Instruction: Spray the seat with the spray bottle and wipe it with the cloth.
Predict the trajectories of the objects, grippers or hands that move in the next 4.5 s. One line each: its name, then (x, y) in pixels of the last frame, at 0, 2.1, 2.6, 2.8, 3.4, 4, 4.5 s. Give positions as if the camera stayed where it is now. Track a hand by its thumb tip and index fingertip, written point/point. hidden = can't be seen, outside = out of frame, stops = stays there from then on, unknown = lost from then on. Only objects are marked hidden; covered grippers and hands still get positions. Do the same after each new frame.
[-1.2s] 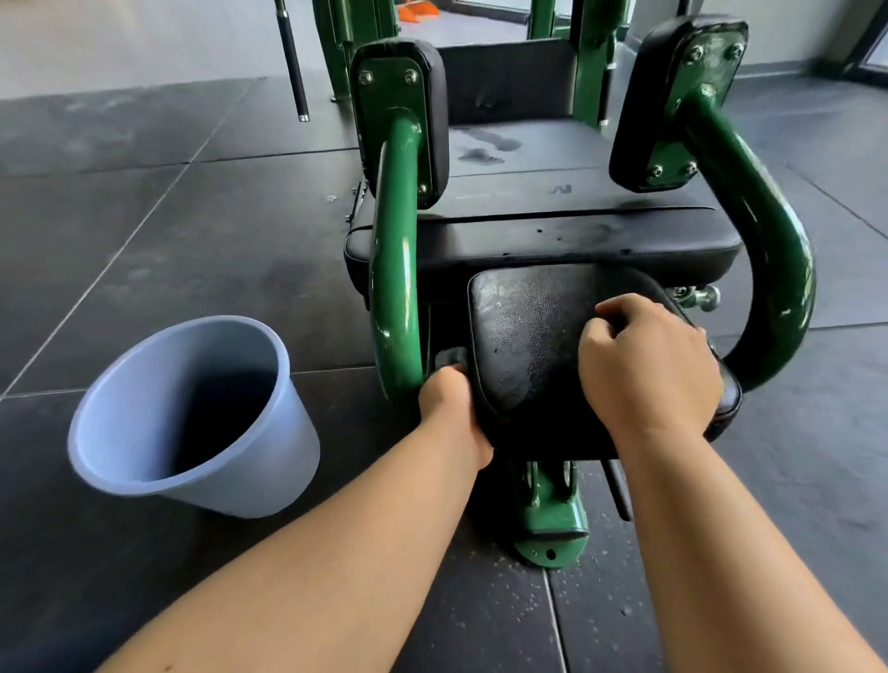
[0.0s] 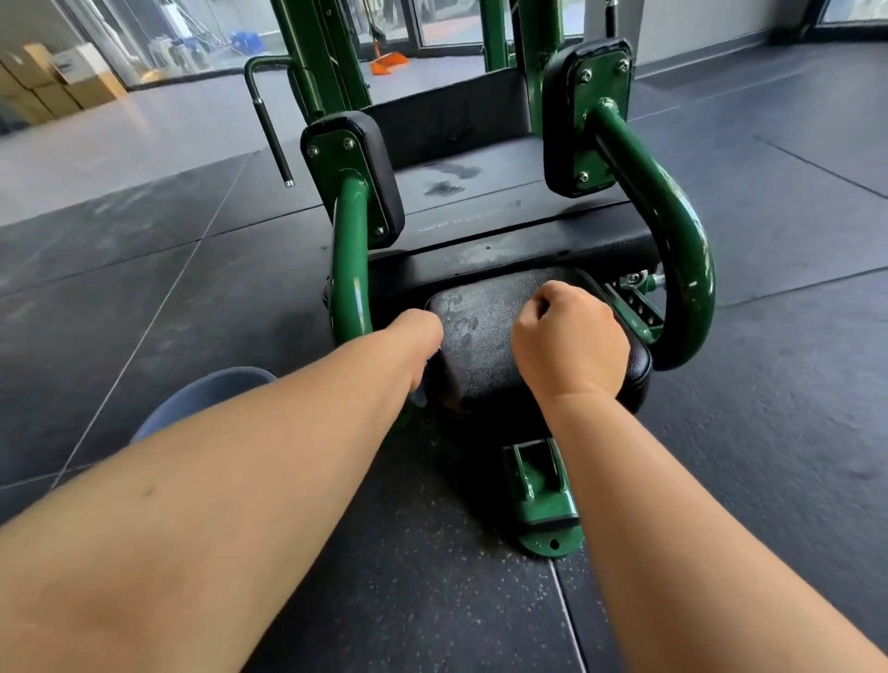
blue cloth: (418, 397) (589, 287) (633, 323) (608, 361) (598, 353) (464, 380) (439, 354)
left hand: (435, 316)/(438, 330) (511, 308)/(515, 287) (497, 300)/(510, 295) (476, 294)/(493, 298) (443, 316)/(466, 298) (414, 313)/(426, 301) (411, 309)/(418, 292)
right hand: (540, 299)/(536, 319) (592, 263)/(584, 296) (649, 316)/(632, 332) (598, 356)/(581, 344) (602, 353)/(596, 343) (465, 351)/(442, 337) (445, 348)/(427, 342)

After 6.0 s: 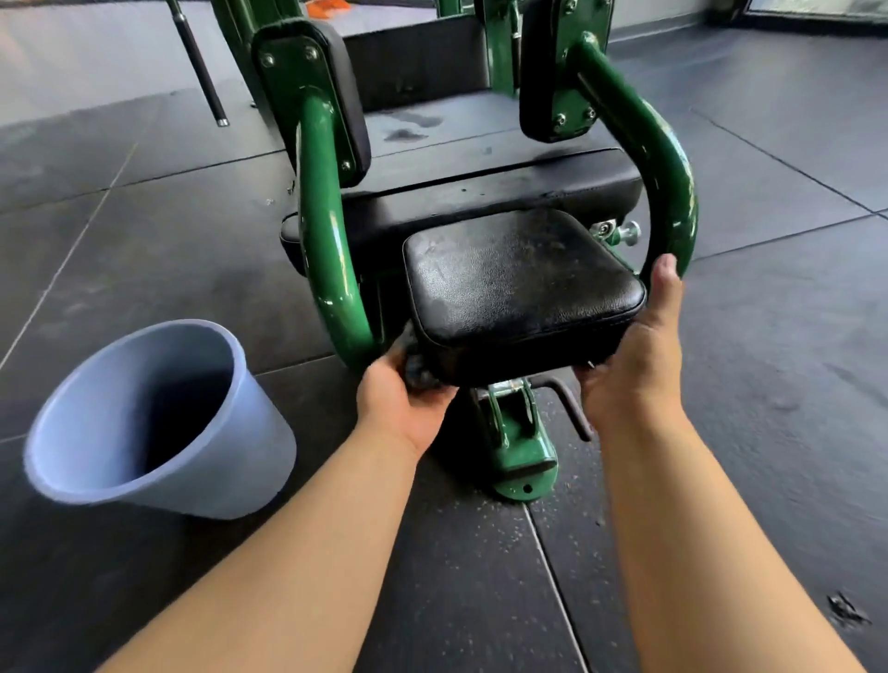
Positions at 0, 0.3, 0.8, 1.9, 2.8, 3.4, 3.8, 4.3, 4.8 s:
blue cloth: (416, 366) (441, 410) (441, 395) (481, 436) (650, 360) (570, 276) (503, 324) (598, 488) (570, 483)
small clear spray bottle: (712, 520) (712, 520) (712, 520) (712, 520) (712, 520) (712, 520) (712, 520) (699, 513) (688, 507)
left hand: (415, 334)/(423, 335) (423, 378)/(440, 368) (423, 353)/(441, 350) (464, 427)/(491, 411) (398, 336)/(410, 336) (411, 361)/(428, 338) (429, 371)/(452, 364) (608, 479)/(609, 473) (569, 493)/(579, 465)
right hand: (649, 261)/(609, 283) (596, 267)/(605, 289) (605, 255)/(609, 299) (672, 279)/(634, 287) (653, 350)/(658, 331) (585, 311)/(563, 270) (553, 362)/(525, 315) (687, 509)/(666, 467) (685, 488)/(684, 491)

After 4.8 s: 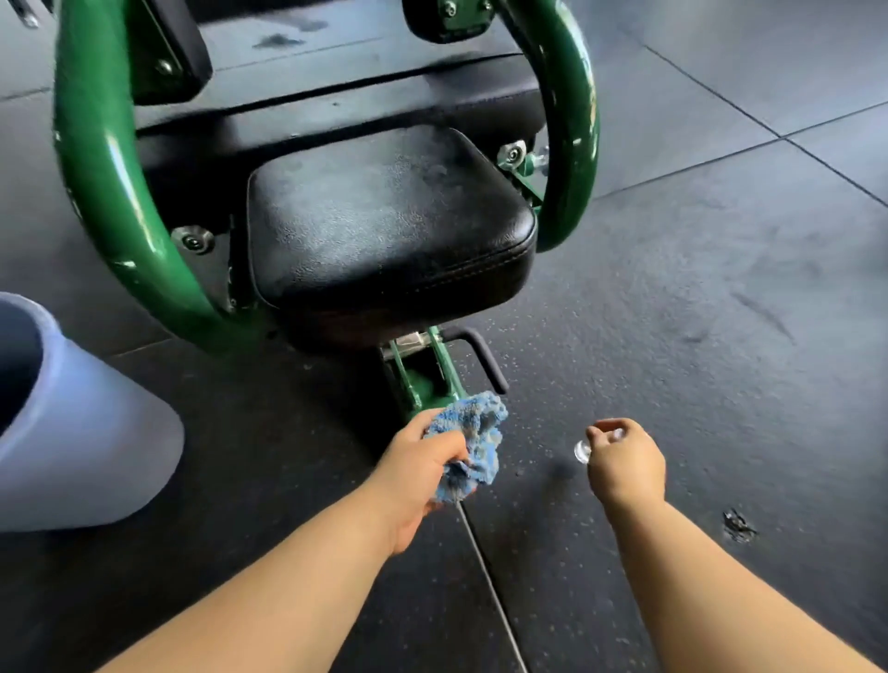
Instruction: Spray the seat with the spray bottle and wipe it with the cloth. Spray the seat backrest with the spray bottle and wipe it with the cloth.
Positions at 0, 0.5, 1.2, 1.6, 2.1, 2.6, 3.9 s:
blue cloth: (468, 443) (340, 166) outside outside outside (321, 6) outside
small clear spray bottle: (594, 445) (879, 52) outside outside hidden hidden hidden
left hand: (465, 454)/(476, 422) (389, 142)/(349, 158) outside outside outside outside/(325, 5) outside
right hand: (592, 427)/(591, 430) (722, 121)/(727, 175) outside outside outside/(393, 78) (359, 10)/(325, 36) outside

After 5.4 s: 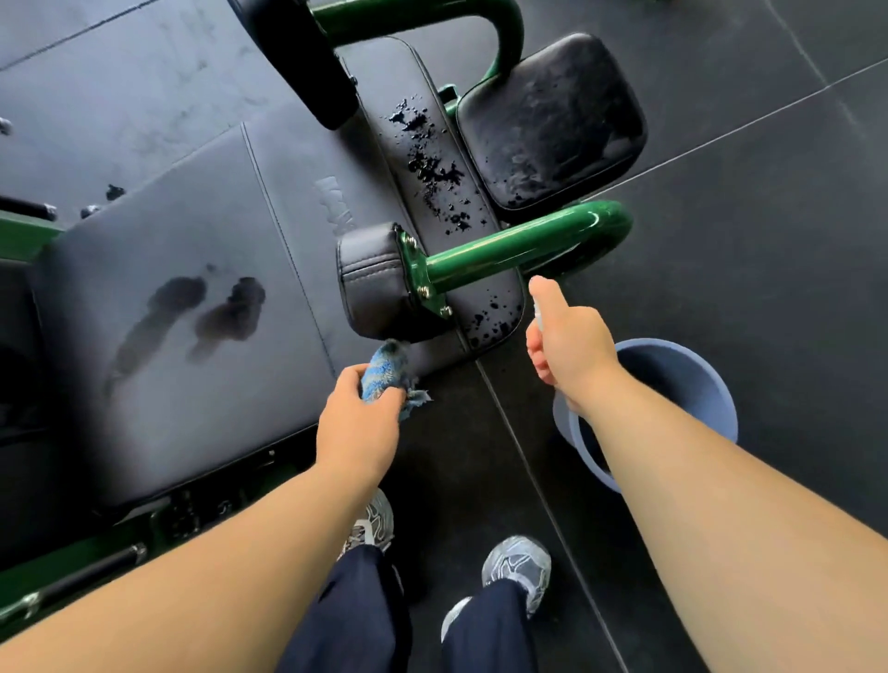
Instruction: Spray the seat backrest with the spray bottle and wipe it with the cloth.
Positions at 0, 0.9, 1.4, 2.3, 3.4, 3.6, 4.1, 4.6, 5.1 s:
blue cloth: (390, 379) (467, 404) (476, 417) (466, 261) (475, 336) (454, 296) (481, 273) (470, 268) (453, 206)
small clear spray bottle: (538, 319) (494, 407) stops
left hand: (392, 386)/(385, 370) (459, 412)/(455, 388) (470, 422)/(465, 397) (398, 318)/(400, 309) (395, 315)/(394, 297) (393, 316)/(392, 301) (396, 314)/(396, 297) (396, 315)/(395, 293) (376, 246)/(384, 237)
right hand: (531, 280)/(538, 341) (489, 403)/(479, 400) (508, 412)/(513, 386) (465, 270)/(459, 253) (471, 357)/(448, 328) (447, 291)/(430, 265) (476, 273)/(472, 240) (466, 278)/(463, 246) (446, 187)/(446, 154)

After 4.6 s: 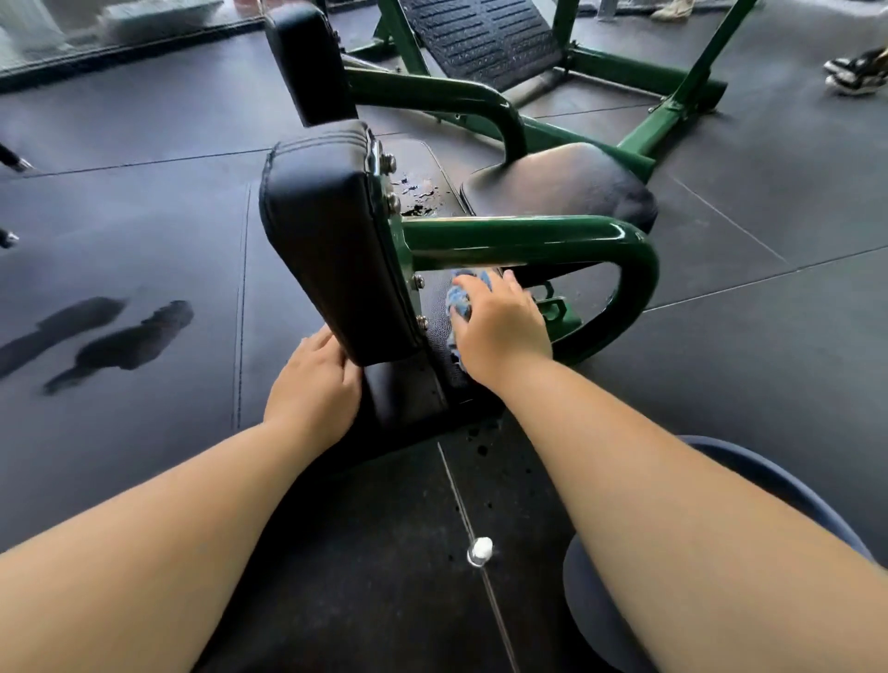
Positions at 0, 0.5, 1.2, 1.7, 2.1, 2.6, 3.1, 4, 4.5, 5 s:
blue cloth: (462, 300) (451, 169) (478, 263) (465, 223) (446, 240) (468, 266) (485, 276) (461, 216) (413, 222) (496, 163)
left hand: (354, 340)/(359, 323) (347, 238)/(360, 236) (458, 266)/(490, 262) (456, 236)/(468, 240) (430, 254)/(460, 247) (443, 269)/(483, 275) (469, 289)/(494, 299) (447, 226)/(472, 228) (376, 205)/(384, 198) (375, 200)/(384, 184)
right hand: (455, 307)/(456, 276) (445, 124)/(449, 120) (500, 210)/(488, 189) (491, 190)/(479, 175) (490, 189)/(479, 174) (488, 189)/(478, 173) (490, 188)/(479, 172) (477, 180)/(461, 163) (421, 227)/(395, 210) (502, 176)/(474, 160)

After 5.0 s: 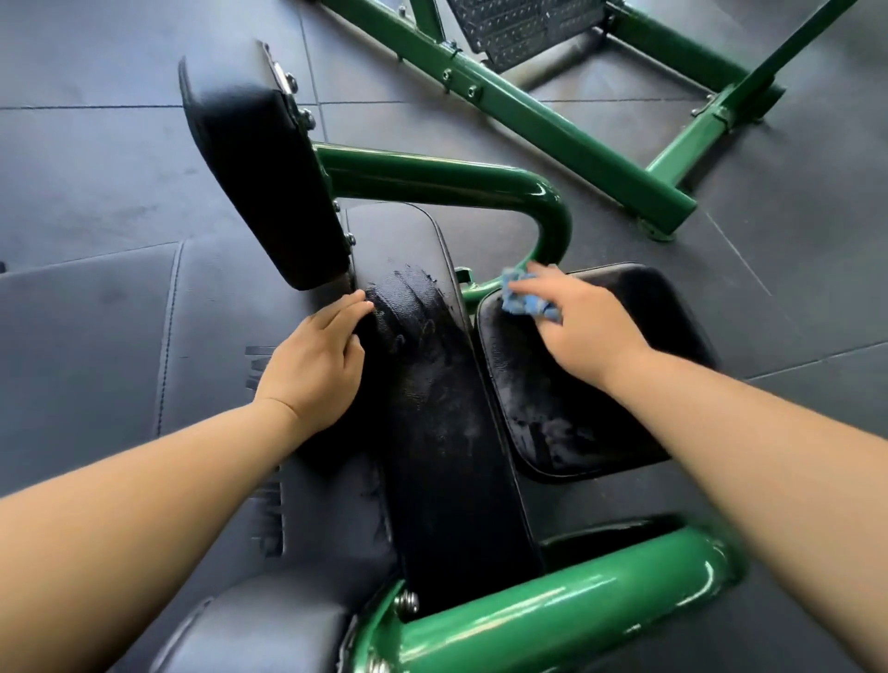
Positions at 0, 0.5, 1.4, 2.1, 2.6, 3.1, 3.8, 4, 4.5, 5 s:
blue cloth: (527, 294) (387, 286) (367, 222) (370, 259) (418, 225) (419, 264) (403, 285) (413, 403) (434, 422) (368, 429)
left hand: (354, 333)/(369, 298) (320, 327)/(341, 290) (301, 314)/(301, 279) (297, 309)/(292, 283) (297, 309)/(291, 279) (299, 311)/(293, 281) (298, 308)/(293, 281) (295, 308)/(295, 284) (311, 411)/(324, 358) (309, 472)/(323, 376)
right hand: (534, 315)/(498, 282) (400, 312)/(362, 288) (367, 241)/(363, 231) (372, 262)/(353, 238) (401, 233)/(419, 221) (412, 279)/(414, 237) (394, 325)/(380, 280) (427, 444)/(383, 386) (444, 465)/(419, 455) (386, 447)/(353, 422)

